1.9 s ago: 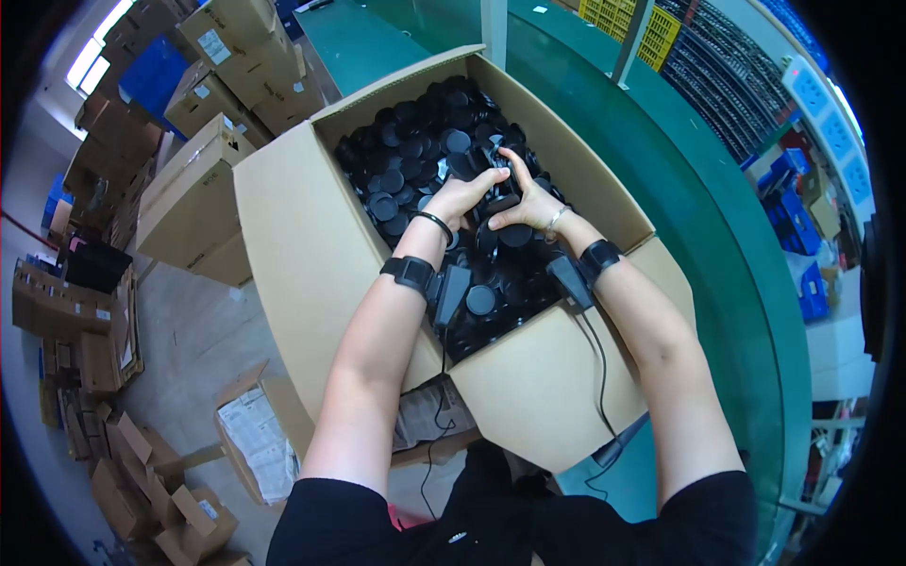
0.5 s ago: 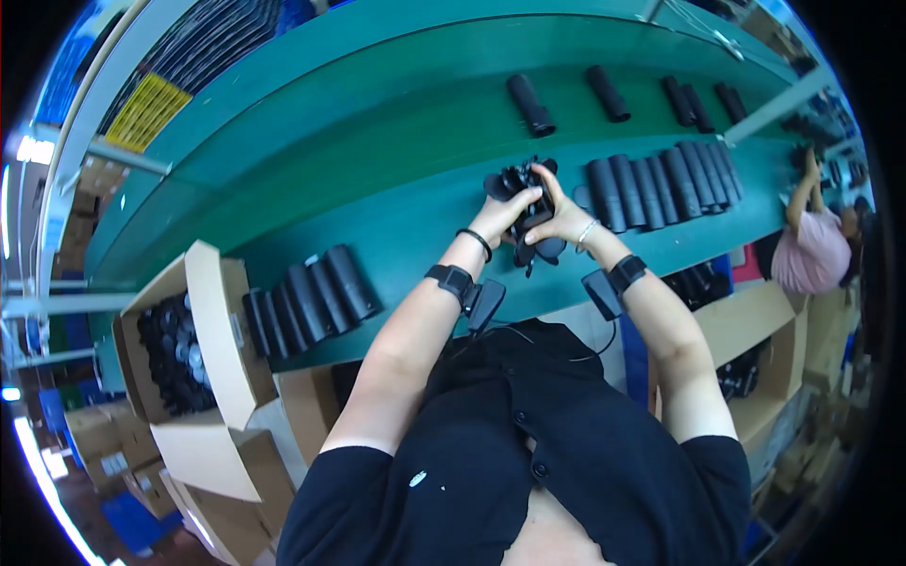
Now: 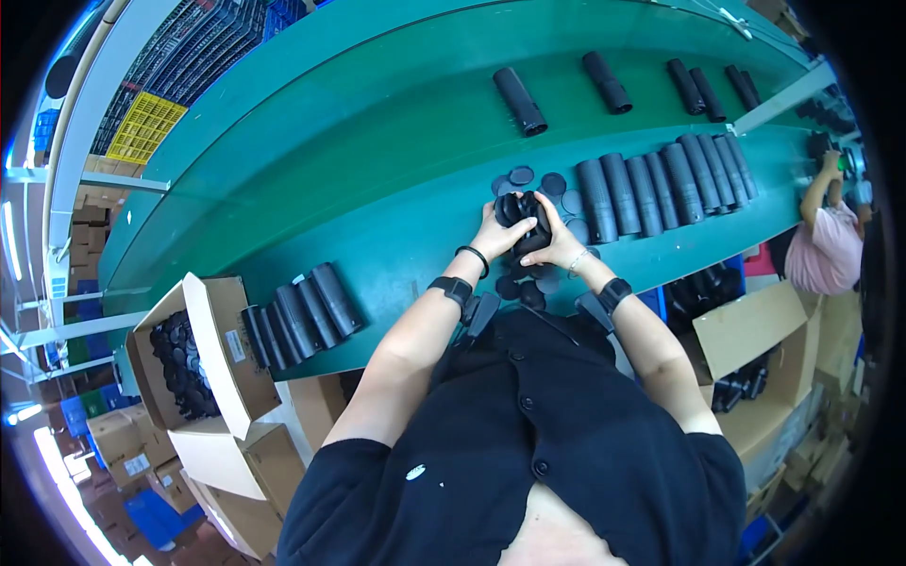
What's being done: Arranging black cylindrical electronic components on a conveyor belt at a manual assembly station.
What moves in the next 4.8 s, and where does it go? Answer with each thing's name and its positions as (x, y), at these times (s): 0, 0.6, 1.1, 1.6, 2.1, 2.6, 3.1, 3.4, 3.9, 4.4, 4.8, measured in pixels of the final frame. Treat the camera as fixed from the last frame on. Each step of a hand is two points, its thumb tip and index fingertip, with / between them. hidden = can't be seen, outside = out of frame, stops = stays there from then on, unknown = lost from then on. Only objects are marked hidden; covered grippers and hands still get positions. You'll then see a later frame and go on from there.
black cylindrical tube: (335, 299) (335, 299) (335, 299) (335, 299) (335, 299) (346, 274) (383, 308) (381, 307) (379, 293) (376, 308) (385, 305)
black round cap: hidden (510, 152) (511, 151) (508, 153) (514, 185) (476, 257) (403, 272) (403, 267) (438, 254) (401, 247) (410, 262)
left hand: (533, 223)/(518, 195) (508, 246)/(495, 200) (485, 261)/(474, 209) (459, 258)/(460, 222) (371, 295)/(360, 283) (362, 281)/(320, 262) (402, 325)/(405, 273) (401, 326)/(403, 274) (404, 311)/(397, 262) (399, 325)/(402, 270) (405, 322)/(409, 276)
right hand: (525, 263)/(537, 191) (543, 246)/(533, 202) (522, 158)/(516, 154) (518, 161)/(509, 146) (523, 195)/(504, 164) (492, 276)/(467, 225) (423, 291)/(397, 233) (420, 286)/(403, 237) (466, 239)/(424, 230) (424, 260)/(410, 204) (427, 240)/(403, 238)

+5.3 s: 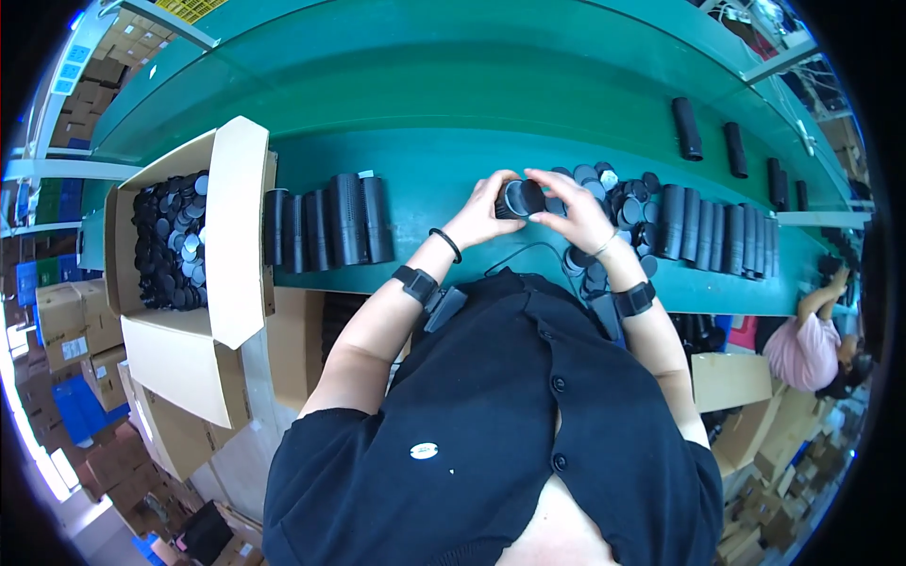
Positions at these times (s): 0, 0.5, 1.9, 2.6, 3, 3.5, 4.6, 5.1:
black cylindrical tube: (510, 205) (508, 211) (501, 208) (498, 205) (496, 204) (493, 184) (685, 128) (685, 128)
black cylindrical tube: (375, 219) (375, 219) (375, 219) (375, 219) (375, 219) (375, 219) (457, 199) (466, 196)
black round cap: (525, 197) (520, 202) (516, 198) (509, 200) (505, 206) (480, 159) hidden hidden
left hand: (523, 226)/(519, 181) (530, 231)/(521, 183) (531, 215)/(521, 184) (521, 213)/(513, 187) (520, 219)/(508, 175) (475, 157)/(482, 146) (474, 201)/(452, 165) (483, 203)/(465, 166)
right hand: (538, 218)/(531, 171) (533, 222)/(521, 185) (533, 214)/(517, 185) (518, 216)/(508, 186) (510, 201)/(499, 188) (505, 225)/(501, 177) (588, 180)/(576, 160) (645, 440)/(643, 433)

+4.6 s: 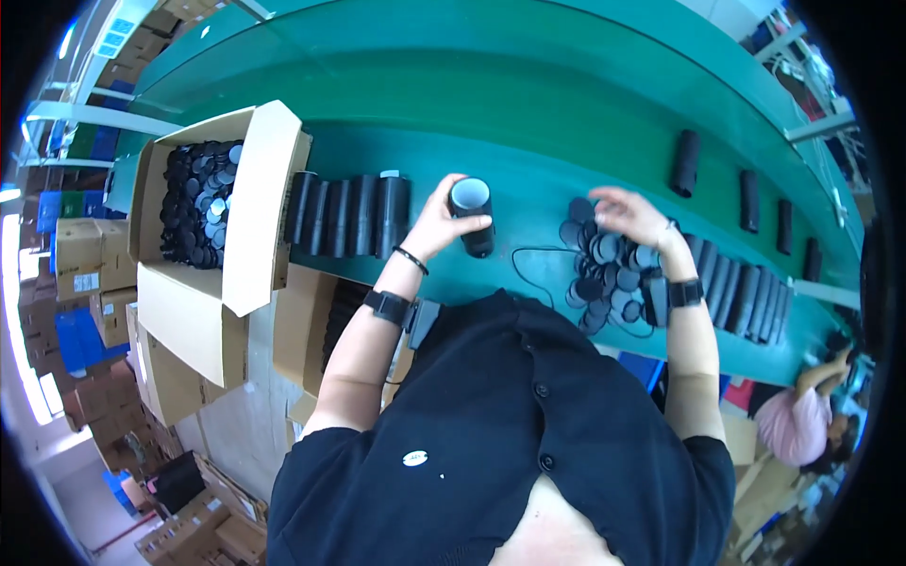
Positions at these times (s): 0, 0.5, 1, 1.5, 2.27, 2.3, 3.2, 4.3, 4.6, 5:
black cylindrical tube: (473, 215) (485, 213) (516, 233) (519, 239) (533, 241) (533, 239) (528, 242) (526, 246) (519, 248) (508, 236)
black round cap: hidden (652, 313) (652, 313) (636, 305) (581, 225) (580, 229) (541, 235) (533, 242) (524, 243) (501, 206)
left hand: (488, 221)/(474, 182) (497, 223)/(487, 185) (521, 243)/(522, 201) (530, 247)/(531, 205) (545, 261)/(554, 222) (544, 261)/(550, 221) (548, 260)/(547, 223) (539, 255)/(541, 212) (537, 261)/(536, 209) (503, 192)/(521, 193)
right hand: (604, 218)/(597, 196) (612, 482)/(612, 474) (622, 345)/(632, 335) (630, 318)/(646, 292) (577, 247)/(577, 206) (572, 250)/(573, 208) (547, 259)/(543, 223) (537, 243)/(531, 225) (528, 243)/(520, 227) (524, 256)/(529, 209)

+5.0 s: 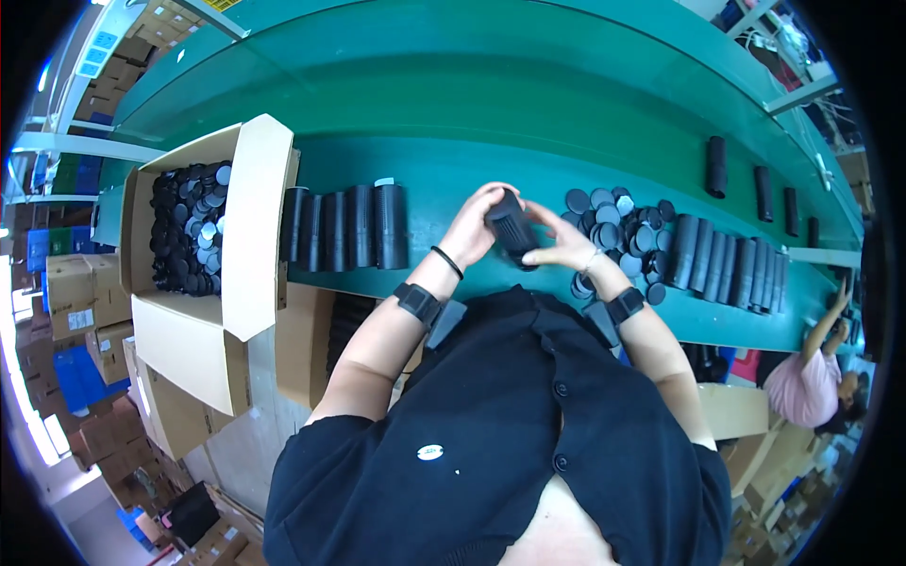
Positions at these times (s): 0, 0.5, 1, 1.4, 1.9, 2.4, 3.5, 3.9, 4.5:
black cylindrical tube: (512, 231) (668, 132) (694, 152) stops
black cylindrical tube: (389, 226) (394, 202) (500, 196) (519, 205) (513, 214) (512, 216) (503, 206) (501, 213) (517, 218)
black round cap: hidden hidden hidden hidden hidden hidden hidden (576, 210) (597, 214)
left hand: (500, 188)/(518, 187) (403, 204)/(381, 161) (502, 204)/(478, 140) (529, 223)/(522, 175) (522, 242)/(508, 228) (521, 242)/(509, 226) (513, 218)/(502, 174) (517, 219)/(503, 181) (531, 245)/(526, 203)
right hand: (528, 250)/(526, 203) (641, 151)/(665, 138) (603, 155)/(605, 131) (537, 222)/(531, 204) (529, 234)/(525, 223) (526, 235)/(524, 225) (587, 231)/(577, 214) (577, 227)/(575, 201) (620, 225)/(594, 186)

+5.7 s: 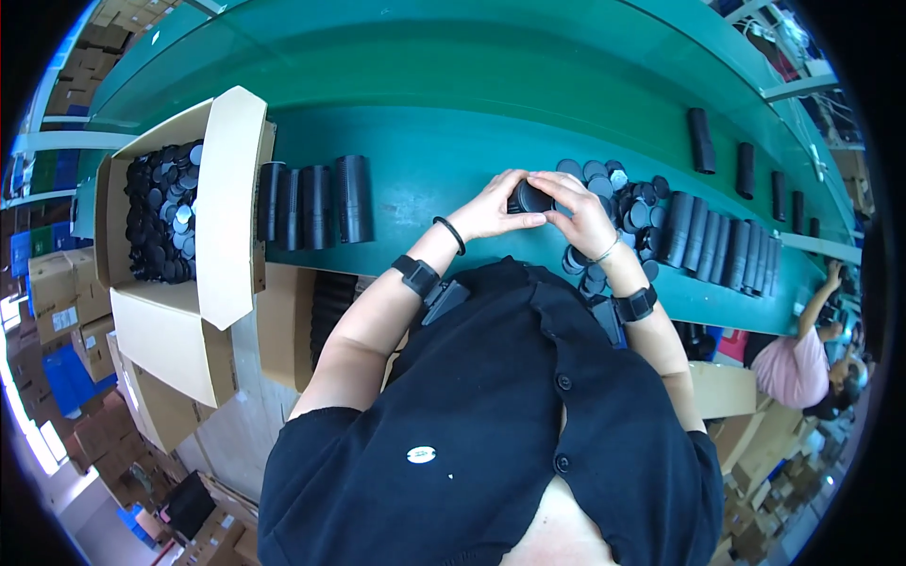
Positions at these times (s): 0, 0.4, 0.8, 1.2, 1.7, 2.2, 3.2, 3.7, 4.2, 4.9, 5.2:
black cylindrical tube: (520, 202) (515, 201) (514, 200) (514, 201) (514, 199) (515, 199) (515, 199) (512, 196) (494, 198) (674, 127) (667, 117)
black cylindrical tube: (354, 198) (354, 198) (354, 198) (354, 198) (354, 198) (354, 198) (354, 198) (354, 198) (354, 198) (380, 185) (473, 171)
black round cap: (534, 195) (529, 194) (526, 194) (526, 194) (526, 193) (527, 193) (523, 194) (509, 192) (483, 170) hidden hidden
left hand: (543, 224)/(534, 178) (541, 217)/(534, 181) (540, 215)/(532, 181) (539, 215)/(532, 180) (540, 215)/(533, 178) (541, 218)/(534, 178) (533, 212)/(529, 178) (525, 206)/(517, 163) (495, 175)/(494, 151) (393, 186)/(361, 149) (476, 176)/(461, 136)
right hand: (545, 216)/(533, 181) (546, 216)/(528, 185) (543, 215)/(525, 185) (543, 214)/(523, 185) (545, 211)/(523, 184) (545, 210)/(525, 183) (532, 209)/(518, 180) (516, 182)/(504, 175) (511, 178)/(500, 160) (657, 137)/(674, 137) (662, 137)/(680, 130)

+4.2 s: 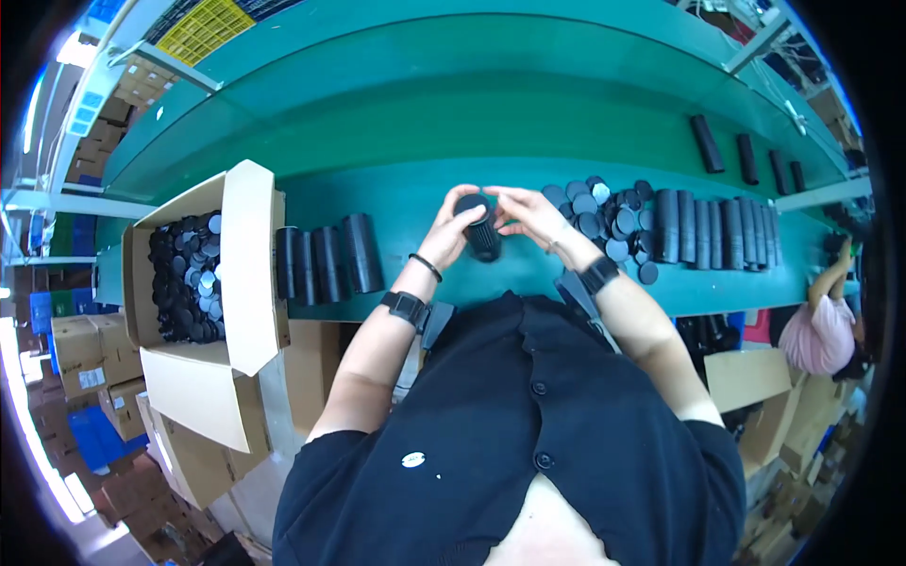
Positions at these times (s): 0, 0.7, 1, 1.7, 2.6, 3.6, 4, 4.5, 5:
black cylindrical tube: (478, 228) (648, 129) (641, 121) (673, 130) stops
black cylindrical tube: (362, 253) (386, 233) (465, 206) (489, 218) (489, 232) (491, 233) (478, 234) (496, 239) (507, 246)
black round cap: hidden hidden hidden (583, 203) (619, 231) (590, 229) (579, 235) (554, 238) (518, 238)
left hand: (482, 209)/(479, 188) (398, 234)/(365, 202) (467, 213)/(450, 179) (472, 209)/(461, 178) (497, 235)/(483, 200) (485, 226)/(483, 194) (491, 230)/(481, 196) (510, 259)/(508, 220) (526, 272)/(523, 221)
right hand: (498, 210)/(487, 196) (634, 143)/(652, 139) (641, 143)/(657, 131) (584, 221)/(578, 212) (647, 242)/(619, 202) (618, 238)/(591, 207) (605, 235)/(584, 208) (572, 248)/(554, 215) (529, 259)/(515, 224)

